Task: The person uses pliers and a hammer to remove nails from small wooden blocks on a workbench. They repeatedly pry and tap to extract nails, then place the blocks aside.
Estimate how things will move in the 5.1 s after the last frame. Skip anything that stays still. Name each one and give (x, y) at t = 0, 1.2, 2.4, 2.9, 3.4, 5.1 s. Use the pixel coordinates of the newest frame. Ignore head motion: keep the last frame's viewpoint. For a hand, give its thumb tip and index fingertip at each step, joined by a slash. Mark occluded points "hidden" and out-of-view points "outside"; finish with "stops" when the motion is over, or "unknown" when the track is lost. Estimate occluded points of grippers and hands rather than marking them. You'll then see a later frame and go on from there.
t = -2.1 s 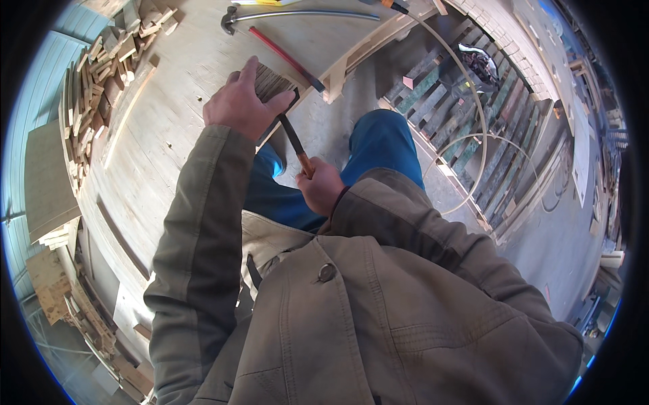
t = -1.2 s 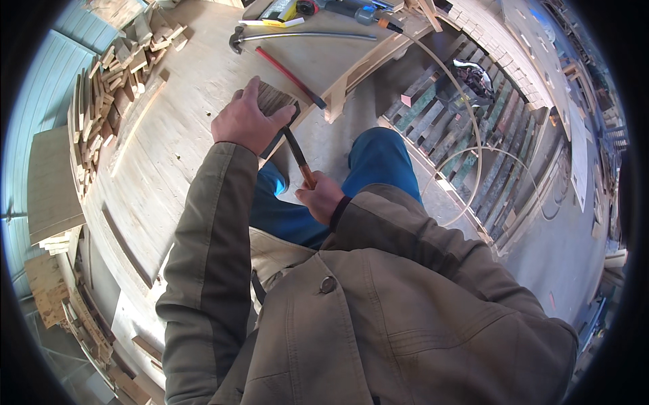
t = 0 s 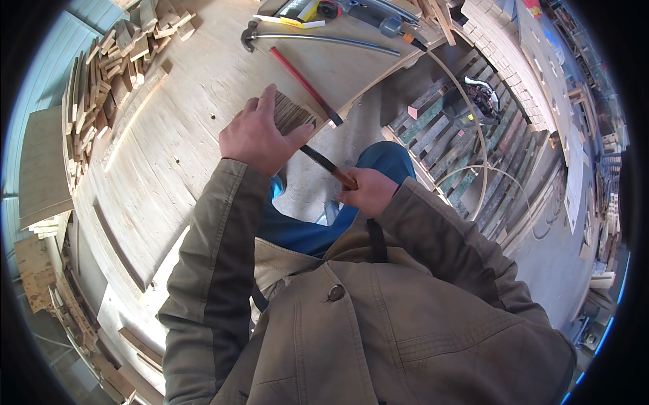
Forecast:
orange-handled pliers: (335, 170) (319, 179) (312, 182) (313, 181) (342, 186) (332, 177)
right hand: (340, 198)/(348, 192) (312, 204)/(320, 201) (301, 203)/(308, 201) (304, 202)/(312, 198) (338, 208)/(343, 201) (338, 204)/(327, 196)

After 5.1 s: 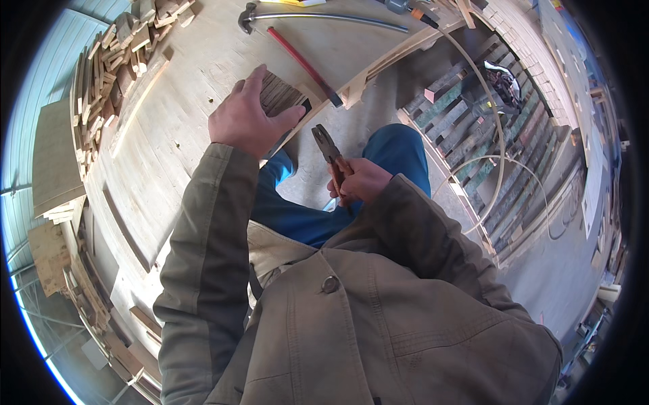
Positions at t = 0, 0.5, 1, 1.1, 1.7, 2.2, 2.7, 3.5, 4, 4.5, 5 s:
orange-handled pliers: (336, 161) (326, 167) (325, 166) (326, 165) (340, 175) (335, 165) (325, 162) (382, 124) (344, 58) (322, 49) (323, 52)
layered wooden block with a black end: (278, 101) (280, 99) (279, 100) (279, 100) (279, 99) (278, 99) (280, 97) (275, 97) (268, 95) stops
right hand: (340, 190)/(330, 180) (333, 196)/(318, 181) (332, 194)/(317, 181) (330, 191)/(319, 182) (343, 198)/(341, 193) (337, 187)/(337, 185) (328, 182)/(328, 178) (371, 142)/(373, 132) (358, 83)/(354, 57) (346, 74)/(348, 50) (381, 161)/(385, 146)

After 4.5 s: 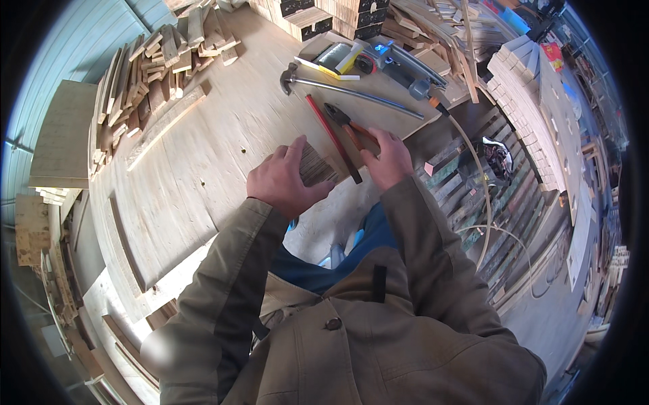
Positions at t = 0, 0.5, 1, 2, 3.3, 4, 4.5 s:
layered wooden block with a black end: (311, 169) (310, 172) (310, 185) (319, 13) (320, 3) (312, 6) (312, 6)
left hand: (325, 186)/(301, 139) (326, 186)/(300, 138) (305, 204)/(288, 148) (294, 43)/(287, 8) (296, 33)/(285, 12) (248, 191)/(239, 165) (260, 214)/(255, 196)
right hand: (366, 152)/(371, 130) (382, 229)/(387, 217) (379, 236)/(381, 226) (389, 229)/(393, 221) (391, 224)/(395, 217) (403, 244)/(408, 237) (402, 308)/(404, 303)

